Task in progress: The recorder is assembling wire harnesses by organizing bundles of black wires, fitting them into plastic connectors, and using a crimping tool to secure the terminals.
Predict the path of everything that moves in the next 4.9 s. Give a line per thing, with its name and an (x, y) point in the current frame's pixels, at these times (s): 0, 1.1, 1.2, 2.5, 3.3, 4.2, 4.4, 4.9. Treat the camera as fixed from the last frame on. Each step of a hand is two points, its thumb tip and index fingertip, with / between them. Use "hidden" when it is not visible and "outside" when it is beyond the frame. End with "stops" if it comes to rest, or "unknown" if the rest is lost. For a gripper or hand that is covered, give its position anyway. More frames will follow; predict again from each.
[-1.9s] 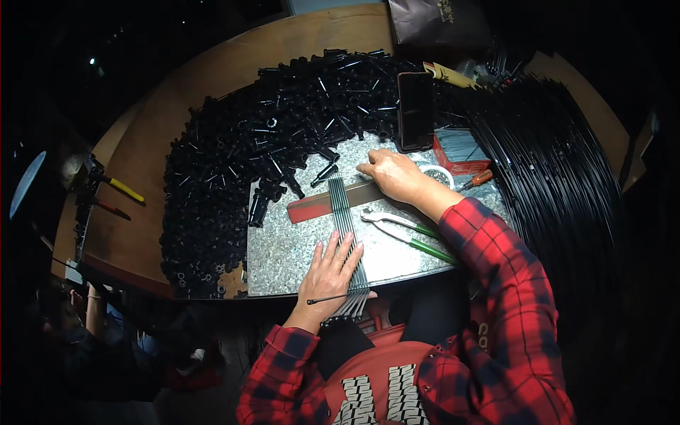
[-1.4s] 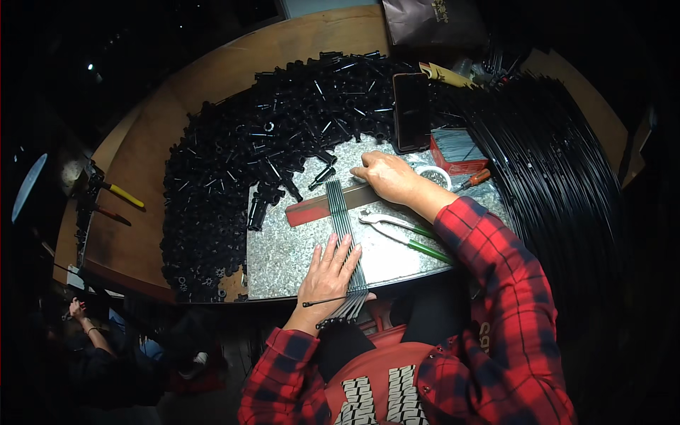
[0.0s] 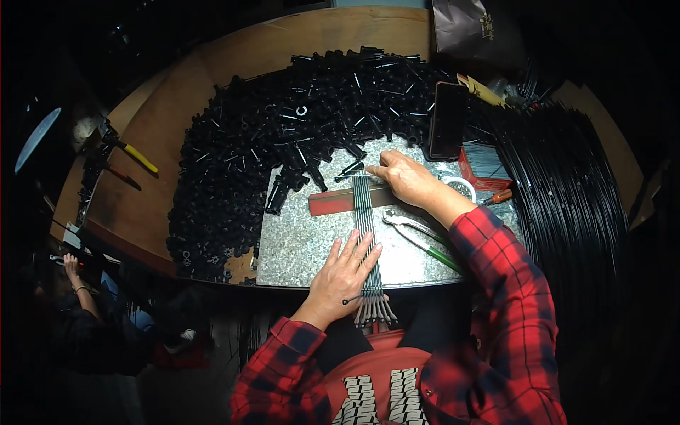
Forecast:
bundle of thin black rods: (367, 246) (368, 240) (368, 240) (365, 261) (369, 262) (362, 255) (364, 252) (495, 266)
thin silver wire: hidden (484, 133) (484, 133) (407, 273) (417, 289) (355, 329) (364, 320) hidden
left hand: (382, 295)/(379, 245) (380, 300)/(381, 244) (385, 305)/(381, 243) (387, 290)/(397, 271) (405, 306)/(414, 281) (407, 330)/(402, 287) (395, 311)/(396, 263) (393, 294)/(391, 273)
right hand: (384, 176)/(371, 169) (491, 156)/(494, 153) (490, 154)/(495, 150) (450, 277)/(423, 271) (454, 285)/(437, 277) (401, 336)/(387, 325) (400, 321)/(392, 311) (607, 236)/(606, 165)

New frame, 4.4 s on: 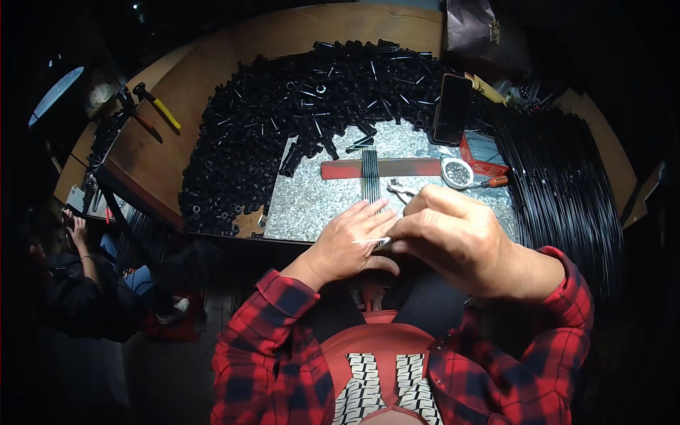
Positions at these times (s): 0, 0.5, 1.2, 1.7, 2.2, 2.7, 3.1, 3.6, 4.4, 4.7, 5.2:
bundle of thin black rods: (372, 198) (485, 188) (371, 232) (422, 208) (409, 234) (409, 237) (398, 238) (391, 260) (390, 254) (388, 260) (386, 259)
short black plastic connector: hidden hidden hidden hidden hidden hidden hidden hidden (316, 175) (348, 188) (352, 205)
left hand: (394, 269)/(398, 221) (395, 242)/(394, 221) (315, 200)/(328, 201) (375, 248)/(392, 251) (351, 215)/(349, 195) (412, 232)/(415, 198) (431, 299)/(434, 205) (257, 158)/(261, 154) (322, 176)/(324, 164) (352, 189)/(354, 175) (348, 202)/(355, 189)
right hand: (404, 249)/(398, 231) (539, 98)/(529, 64) (357, 281)/(346, 267) (447, 175)/(423, 192) (385, 267)/(394, 264) (389, 288)/(377, 279) (389, 260)/(385, 251) (385, 244)/(384, 254) (385, 239)/(382, 249) stops

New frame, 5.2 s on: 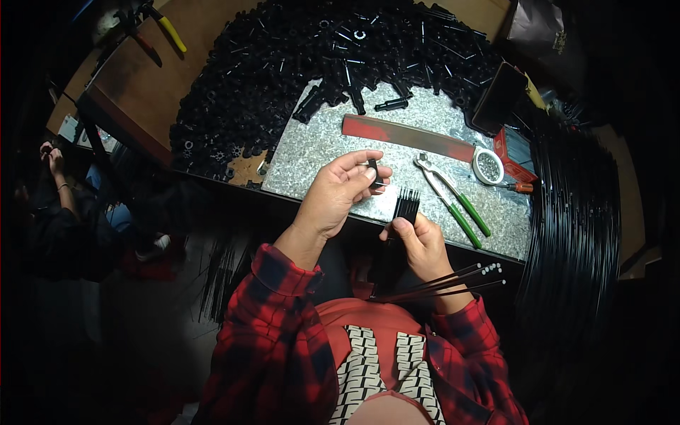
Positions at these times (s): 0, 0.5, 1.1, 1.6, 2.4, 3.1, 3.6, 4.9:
bundle of thin black rods: (397, 242) (392, 242) (392, 242) (392, 241) (392, 237) (390, 237) (385, 237) (384, 237)
short black plastic connector: (374, 173) (381, 179) (386, 181) (388, 181) (387, 184) (387, 189) (381, 187) (392, 187)
left hand: (372, 169)/(381, 155) (374, 175)/(388, 160) (378, 177)/(393, 162) (381, 183)/(396, 168) (386, 200)/(394, 185) (383, 209)/(388, 193) (369, 197)/(387, 196) (377, 195)/(399, 191)
right hand: (397, 219)/(389, 230) (394, 220)/(384, 231) (389, 221)/(382, 232) (389, 221)/(383, 231) (385, 226)/(382, 225) (381, 228)/(394, 241) (378, 229)/(381, 237) (432, 181)/(433, 182)

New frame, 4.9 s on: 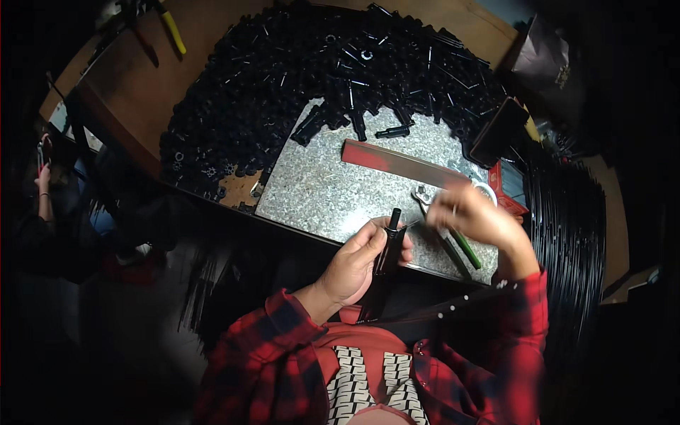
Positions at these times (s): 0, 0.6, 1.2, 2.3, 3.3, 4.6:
bundle of thin black rods: (382, 271) (389, 264) (399, 279) hidden (395, 282) (391, 282)
thin silver wire: (395, 229) (401, 229) (414, 238) hidden hidden hidden
long black plastic sleeve connector: (392, 133) (412, 131) (423, 207) (417, 215) (417, 216) (409, 212)
left hand: (379, 229)/(400, 225) (388, 229)/(411, 220) (403, 238)/(425, 244) unknown
right hand: (433, 217)/(433, 218) (417, 138)/(410, 112) (434, 205)/(419, 166) (416, 223)/(421, 188) (418, 223)/(424, 185) (409, 243)/(414, 225)

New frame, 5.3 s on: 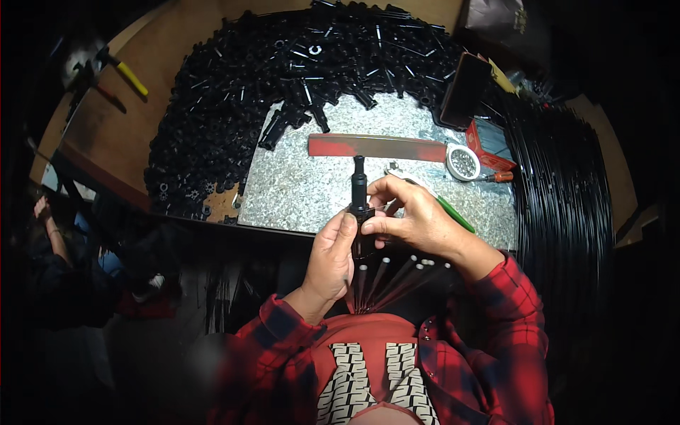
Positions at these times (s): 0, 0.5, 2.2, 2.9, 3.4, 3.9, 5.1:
bundle of thin black rods: (362, 260) (356, 261) (344, 238) (270, 235) (261, 239) (258, 238) (251, 241)
long black plastic sleeve connector: (359, 186) (348, 191) (335, 178) (270, 199) (266, 212) (262, 209) (250, 211)
left hand: (349, 214)/(374, 207) (345, 222)/(365, 207) (331, 204)/(339, 186) (291, 227)/(283, 219) (285, 232)/(275, 223) (273, 228)/(266, 219) (270, 239)/(264, 222)
right hand: (366, 227)/(372, 205) (359, 242)/(367, 251) (350, 223)/(357, 241) (296, 246)/(318, 247) (290, 248)/(313, 250) (291, 247)/(316, 252) (283, 248)/(297, 247)

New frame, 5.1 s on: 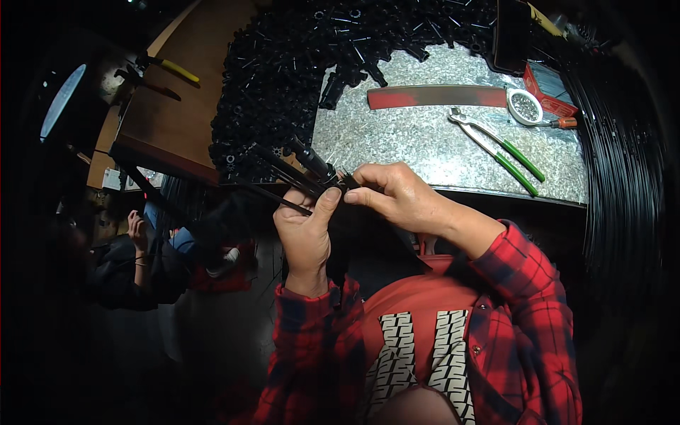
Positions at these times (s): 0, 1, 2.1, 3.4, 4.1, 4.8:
bundle of thin black rods: (317, 191) (316, 193) (318, 198) (327, 190) (305, 207) (293, 209)
long black plastic sleeve connector: (313, 163) (312, 160) (318, 167) (323, 170) (305, 180) (293, 184)
left hand: (334, 188)/(328, 172) (329, 187)/(322, 170) (338, 188)/(333, 182) (347, 194)/(336, 178) (328, 192)/(320, 175) (321, 202)/(308, 184)
right hand: (348, 196)/(364, 196) (343, 196)/(362, 200) (346, 184)/(364, 195) (347, 181)/(365, 190) (344, 200)/(359, 200) (337, 213)/(349, 210)

